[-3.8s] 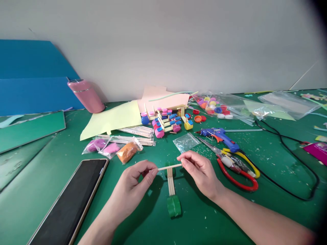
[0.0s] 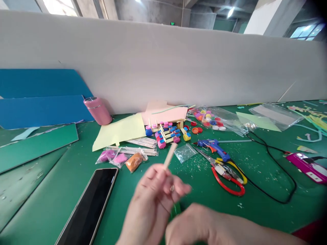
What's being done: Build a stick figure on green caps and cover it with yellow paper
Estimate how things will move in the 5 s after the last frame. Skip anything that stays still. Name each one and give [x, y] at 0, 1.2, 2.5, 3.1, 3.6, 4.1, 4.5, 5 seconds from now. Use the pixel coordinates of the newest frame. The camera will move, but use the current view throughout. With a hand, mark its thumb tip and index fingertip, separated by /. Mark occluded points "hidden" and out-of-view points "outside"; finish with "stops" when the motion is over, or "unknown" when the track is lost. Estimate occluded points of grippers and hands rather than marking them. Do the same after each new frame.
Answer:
thin wooden stick: [168, 160] [154, 156] [164, 158] [172, 168] [176, 170] [181, 176] stops
scissors with red and yellow handles: [221, 169] [221, 167] [201, 195] [194, 200] [195, 203] [199, 210] [199, 212] [203, 212]
stick frame on green caps: [176, 208] [162, 168] stops
left hand: [165, 171]/[168, 176] [150, 166]/[152, 167] [157, 167]/[160, 170] [163, 176]/[168, 177] [167, 179]/[170, 186] [170, 186]/[174, 193] stops
right hand: [181, 227]/[181, 218] [227, 173]/[227, 167] [205, 225]/[197, 182] [198, 228]/[189, 182] [195, 215]/[189, 197] [198, 219]/[191, 200] [198, 225]/[193, 207] [201, 224]/[195, 204]

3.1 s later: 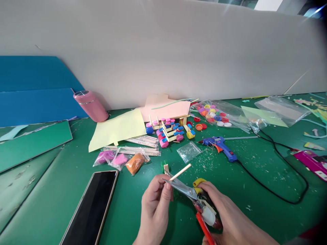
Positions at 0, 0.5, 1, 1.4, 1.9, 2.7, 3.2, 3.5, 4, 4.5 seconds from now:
thin wooden stick: [179, 174] [184, 176] [190, 183] [190, 185] [191, 186] [188, 183] [188, 183] [190, 187] [186, 181] [186, 180]
scissors with red and yellow handles: [203, 207] [206, 212] [210, 220] [211, 223] [214, 222] [213, 216] stops
left hand: [170, 184]/[174, 184] [174, 187]/[177, 194] [178, 195]/[182, 203] [179, 194]/[182, 203] [180, 197]/[183, 205] [177, 192]/[180, 203] [178, 192]/[179, 201] [175, 193]/[179, 204] [177, 190]/[181, 200] [180, 191]/[180, 202]
right hand: [207, 235]/[196, 185] [205, 223]/[198, 203] [208, 228]/[199, 205] [210, 235]/[202, 214] [212, 232]/[203, 210] [211, 225]/[204, 207] [209, 223]/[203, 209] unknown

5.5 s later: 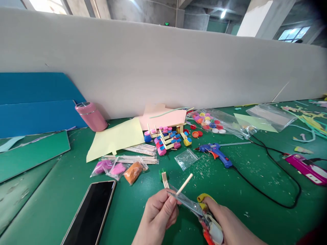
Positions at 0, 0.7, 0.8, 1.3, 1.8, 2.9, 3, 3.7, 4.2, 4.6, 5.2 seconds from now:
right hand: [207, 232]/[200, 215] [208, 234]/[202, 219] [209, 232]/[202, 217] [205, 235]/[202, 213] [205, 231]/[200, 212] [206, 228]/[198, 209] [205, 225]/[198, 208] [206, 235]/[201, 210] [207, 236]/[201, 212] [204, 227]/[201, 211] [205, 226]/[201, 215]

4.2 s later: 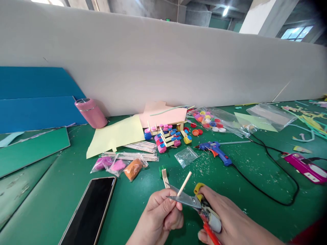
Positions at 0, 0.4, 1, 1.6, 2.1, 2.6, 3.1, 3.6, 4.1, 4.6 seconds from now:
thin wooden stick: [183, 186] [183, 183] [181, 183] [149, 166] [180, 183] [179, 202] [188, 210] [183, 206] [170, 214] [175, 204]
scissors with red and yellow handles: [208, 214] [207, 213] [208, 213] [213, 199] [213, 195] [218, 189] [218, 189] [218, 189] [218, 189] [217, 191]
short wooden stick piece: hidden hidden hidden hidden hidden hidden hidden hidden [188, 206] [183, 200]
left hand: [176, 194]/[182, 208] [176, 194]/[182, 202] [174, 194]/[181, 207] [150, 177]/[157, 187] [183, 200]/[189, 208] unknown
right hand: [206, 232]/[200, 208] [203, 223]/[200, 208] [204, 222]/[200, 211] [211, 211]/[209, 196] [206, 198]/[198, 188] [190, 206]/[192, 216] [191, 211]/[192, 215] [187, 208]/[194, 217] [190, 209]/[187, 225] [209, 194]/[204, 193]

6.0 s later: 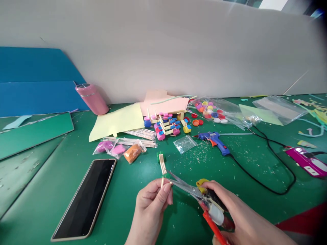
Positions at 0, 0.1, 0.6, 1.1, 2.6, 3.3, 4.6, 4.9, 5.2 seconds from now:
thin wooden stick: [162, 183] [162, 185] [166, 189] [177, 192] [181, 184] hidden hidden hidden hidden
scissors with red and yellow handles: [209, 206] [209, 208] [211, 217] [222, 224] [220, 209] [217, 211] [215, 215] [214, 216] [215, 219]
short wooden stick piece: [171, 184] [172, 185] [180, 190] [188, 195] [183, 177] stops
left hand: [170, 183]/[171, 199] [170, 184]/[170, 202] [173, 191]/[178, 202] [188, 194]/[188, 211] [181, 189]/[188, 190] [180, 192]/[187, 196] [179, 194]/[183, 203] [178, 195]/[182, 205] [177, 198]/[181, 208]
right hand: [216, 233]/[200, 190] [216, 236]/[199, 192] [210, 237]/[206, 217] [215, 241]/[208, 220] [217, 224]/[217, 208] [214, 223]/[214, 207] [212, 232]/[214, 216] [212, 234]/[211, 216] [211, 235]/[210, 216]

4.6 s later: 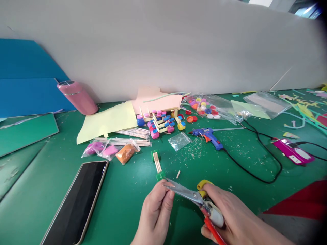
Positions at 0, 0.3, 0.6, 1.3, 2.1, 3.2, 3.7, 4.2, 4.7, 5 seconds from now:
scissors with red and yellow handles: [210, 210] [209, 211] [210, 213] [208, 212] [212, 180] [210, 176] [208, 163] [214, 166] stops
short wooden stick piece: [178, 174] [178, 174] [178, 174] [178, 174] [178, 174] [178, 174] [178, 174] [178, 174] [178, 174] [164, 175]
left hand: [174, 193]/[178, 201] [173, 194]/[178, 203] [172, 197]/[176, 207] [169, 196]/[175, 203] [157, 186]/[162, 180] [135, 169]/[138, 168] [130, 169]/[132, 169] [134, 170]/[135, 170] [139, 174]/[143, 169] [158, 183]/[165, 177]
right hand: [208, 226]/[209, 211] [207, 228]/[206, 211] [206, 229]/[205, 211] [205, 227]/[205, 210] [206, 186]/[209, 181] [212, 177]/[206, 167] [215, 169]/[209, 159] [199, 167]/[192, 161] [183, 169]/[176, 165] [168, 184]/[159, 175]

